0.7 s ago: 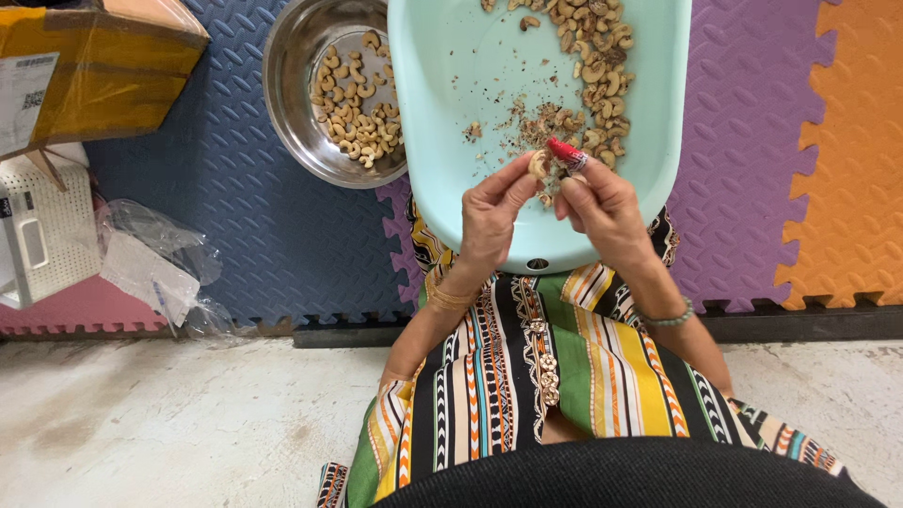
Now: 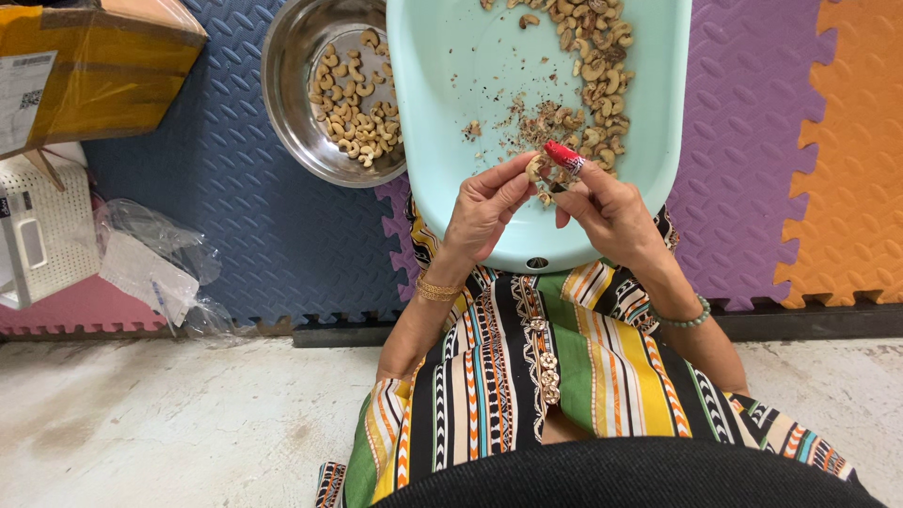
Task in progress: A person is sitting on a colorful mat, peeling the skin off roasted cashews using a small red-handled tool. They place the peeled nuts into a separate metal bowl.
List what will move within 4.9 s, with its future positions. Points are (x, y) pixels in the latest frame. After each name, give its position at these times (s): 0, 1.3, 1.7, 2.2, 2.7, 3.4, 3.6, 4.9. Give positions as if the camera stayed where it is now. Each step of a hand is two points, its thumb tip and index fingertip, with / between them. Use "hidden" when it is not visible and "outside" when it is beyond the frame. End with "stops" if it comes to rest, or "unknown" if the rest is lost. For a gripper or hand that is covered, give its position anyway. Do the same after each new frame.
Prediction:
right hand: (560, 195)/(552, 154) (557, 183)/(549, 181) (561, 187)/(550, 161) (557, 181)/(546, 169) (561, 192)/(549, 169) (554, 195)/(553, 200) (550, 191)/(548, 197) (554, 190)/(546, 159)

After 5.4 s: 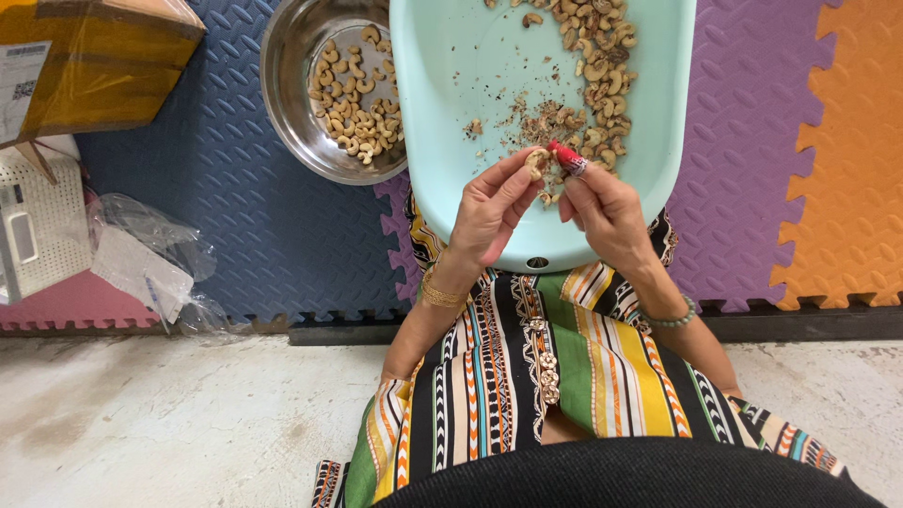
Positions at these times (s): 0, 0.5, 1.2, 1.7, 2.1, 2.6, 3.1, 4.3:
cashew nut: (536, 162) (536, 174) (534, 176) (535, 174) (536, 177) stops
small metal peeling knife: (562, 171) (557, 186) (551, 186) (551, 185) (557, 185) (552, 183) (552, 188) (550, 196)
right hand: (574, 183)/(557, 174) (558, 197)/(548, 168) (557, 197)/(546, 188) (567, 192)/(555, 194) (561, 196)/(552, 160) (558, 196)/(548, 184) (561, 194)/(553, 201) (561, 208)/(550, 172)

